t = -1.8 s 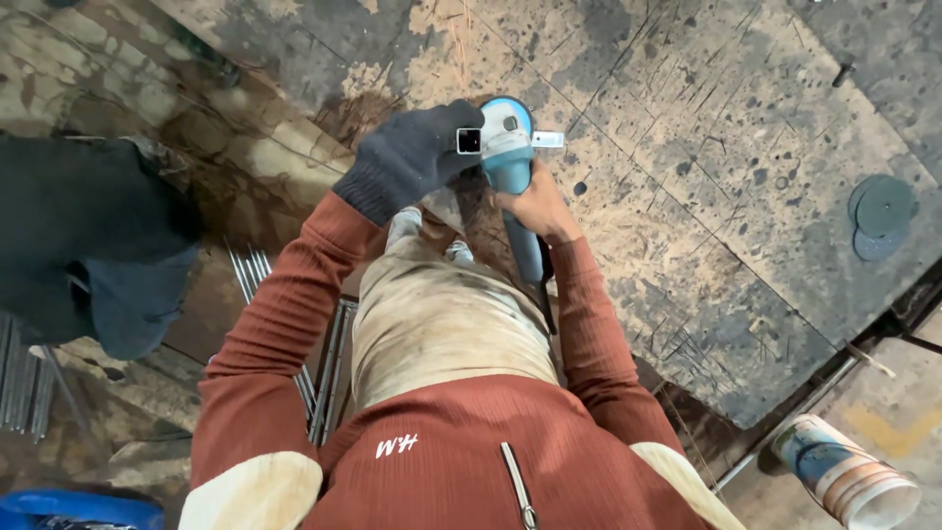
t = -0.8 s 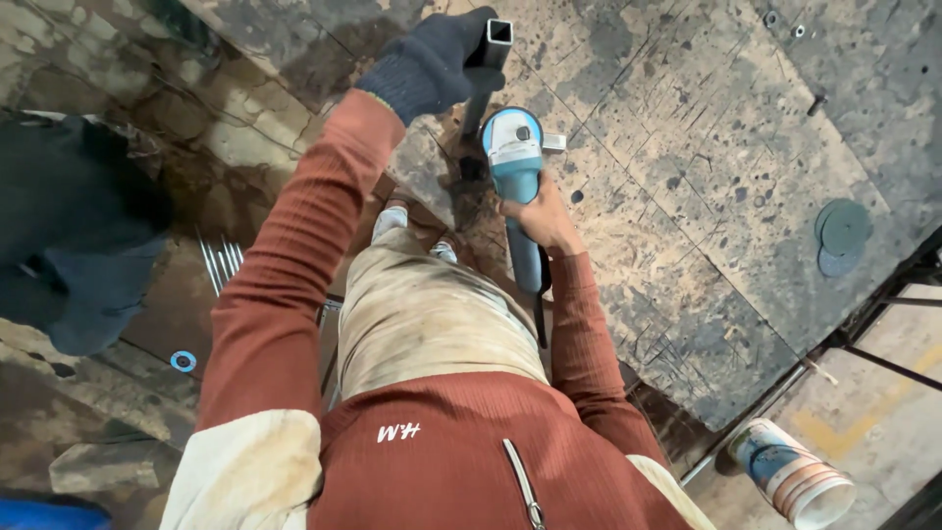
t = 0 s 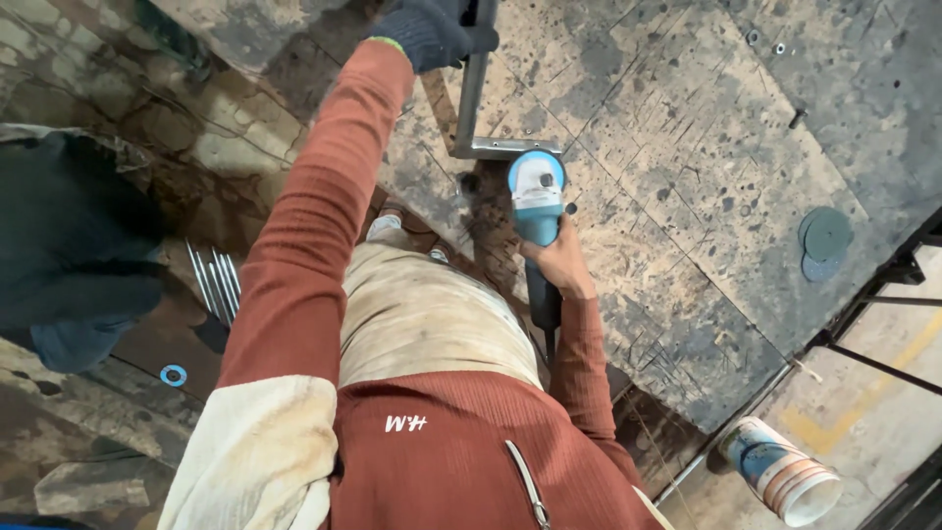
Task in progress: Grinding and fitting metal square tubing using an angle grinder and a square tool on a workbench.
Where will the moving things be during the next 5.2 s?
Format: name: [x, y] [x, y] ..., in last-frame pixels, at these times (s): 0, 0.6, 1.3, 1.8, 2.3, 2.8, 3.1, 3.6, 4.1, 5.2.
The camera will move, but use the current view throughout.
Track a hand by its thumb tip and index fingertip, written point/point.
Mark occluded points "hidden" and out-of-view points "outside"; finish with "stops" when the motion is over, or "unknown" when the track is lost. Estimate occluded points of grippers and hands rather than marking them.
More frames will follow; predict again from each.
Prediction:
blue angle grinder: [537, 224] [577, 240] [587, 231] [620, 281] [549, 212] [516, 182] [520, 175] [525, 178] [529, 158] [520, 167]
L-shaped square metal tube: [468, 115] [452, 105] [435, 45] [539, 136] [505, 131] [559, 133] [562, 132] [561, 143] [565, 140] [558, 135]
left hand: [492, 41]/[474, 29] [456, 39]/[440, 12] [521, 102]/[522, 86] [512, 122]/[520, 87] [474, 125]/[477, 98] [468, 120]/[473, 103] [460, 123]/[464, 106] [403, 153]/[406, 137] [457, 127]/[460, 111] [471, 105]/[473, 88]
right hand: [524, 244]/[545, 213] [561, 256]/[577, 233] [572, 239]/[591, 219] [600, 282]/[615, 266] [533, 235]/[548, 201] [506, 205]/[530, 173] [508, 201]/[530, 170] [510, 205]/[532, 164] [514, 181]/[530, 150] [504, 191]/[526, 156]

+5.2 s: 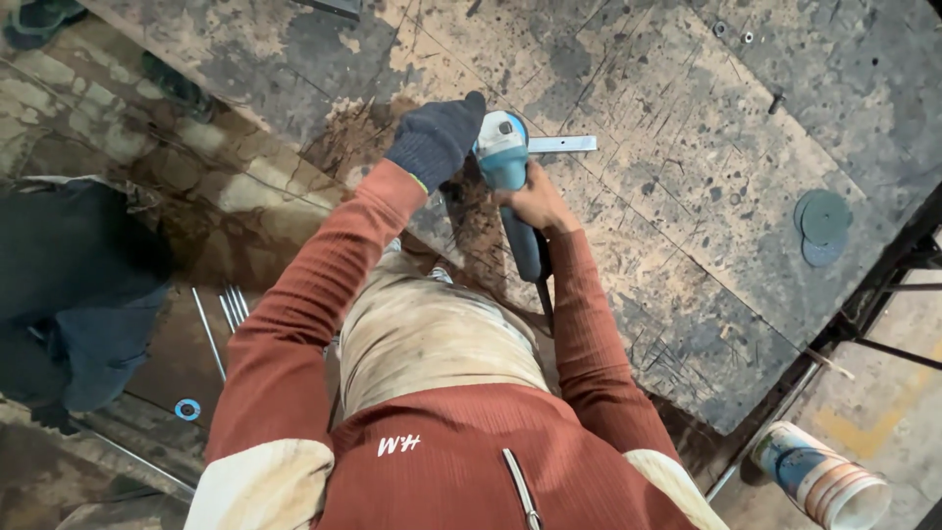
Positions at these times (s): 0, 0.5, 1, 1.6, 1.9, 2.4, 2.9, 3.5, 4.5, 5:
blue angle grinder: [506, 177] [497, 180] [500, 176] [500, 174] [495, 188] [505, 191] [506, 197] [499, 195] [500, 187] [522, 190]
L-shaped square metal tube: [539, 144] [531, 140] [529, 141] [529, 135] [526, 131] [460, 143] [459, 147] [528, 147] [528, 148] [461, 156]
left hand: [455, 123]/[455, 107] [455, 117]/[455, 106] [455, 119]/[455, 108] [457, 107]/[452, 94] [450, 88]/[451, 64] [448, 87]/[449, 56] [453, 96]/[450, 61] [452, 137]/[448, 126] [452, 138]/[450, 122] [474, 224]/[462, 189]
right hand: [493, 201]/[511, 167] [485, 205]/[505, 164] [487, 200]/[505, 163] [484, 197]/[497, 166] [484, 212]/[500, 178] [491, 213]/[511, 174] [491, 219]/[509, 175] [488, 222]/[506, 184] [490, 218]/[509, 176] [513, 211]/[516, 177]

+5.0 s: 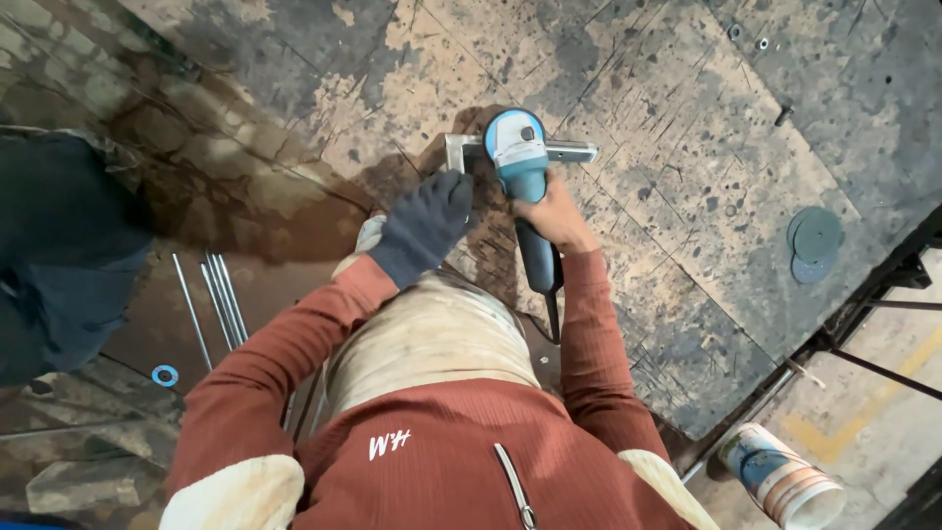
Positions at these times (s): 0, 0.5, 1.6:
blue angle grinder: [524, 184] [504, 186] [521, 192]
L-shaped square metal tube: [465, 143] [451, 156] [457, 161]
left hand: [473, 215]/[464, 177] [454, 221]/[457, 210] [459, 225]/[459, 223]

